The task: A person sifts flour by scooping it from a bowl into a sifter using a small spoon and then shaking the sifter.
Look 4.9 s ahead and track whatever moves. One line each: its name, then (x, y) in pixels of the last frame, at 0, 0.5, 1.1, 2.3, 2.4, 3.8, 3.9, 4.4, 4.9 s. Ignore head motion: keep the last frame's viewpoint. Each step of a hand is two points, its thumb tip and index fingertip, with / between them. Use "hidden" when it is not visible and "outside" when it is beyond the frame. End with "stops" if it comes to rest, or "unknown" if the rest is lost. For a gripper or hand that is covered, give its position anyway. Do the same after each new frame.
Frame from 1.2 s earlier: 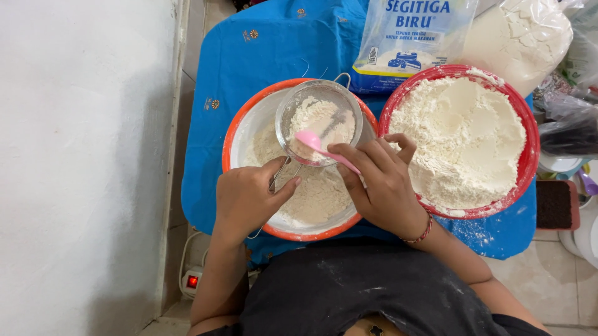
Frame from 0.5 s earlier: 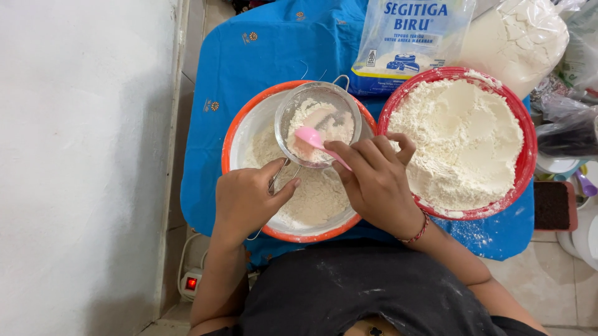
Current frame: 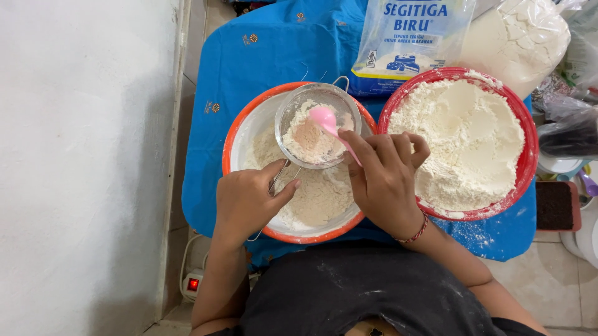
small pink plastic spoon: (334, 130) (321, 149) (331, 130) (328, 147) (326, 163) (318, 152) (329, 153) (329, 145) (325, 154)
right hand: (346, 150)/(342, 129) (339, 162)/(330, 143) (341, 149)/(334, 128) (341, 160)/(335, 146) (336, 172)/(331, 161) (332, 168)/(327, 159) (340, 164)/(338, 157) (339, 160)/(341, 147) (335, 165)/(331, 152)

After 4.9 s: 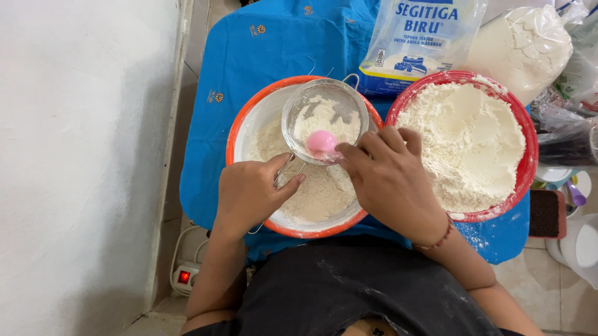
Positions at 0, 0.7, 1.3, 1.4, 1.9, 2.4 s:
small pink plastic spoon: (332, 148) (327, 149) (351, 127) (360, 122) (342, 149) (356, 124)
right hand: (342, 161)/(339, 147) (336, 161)/(339, 151) (358, 144)/(361, 131) (370, 136)/(373, 125) (354, 159)/(352, 148) (363, 137)/(368, 128)

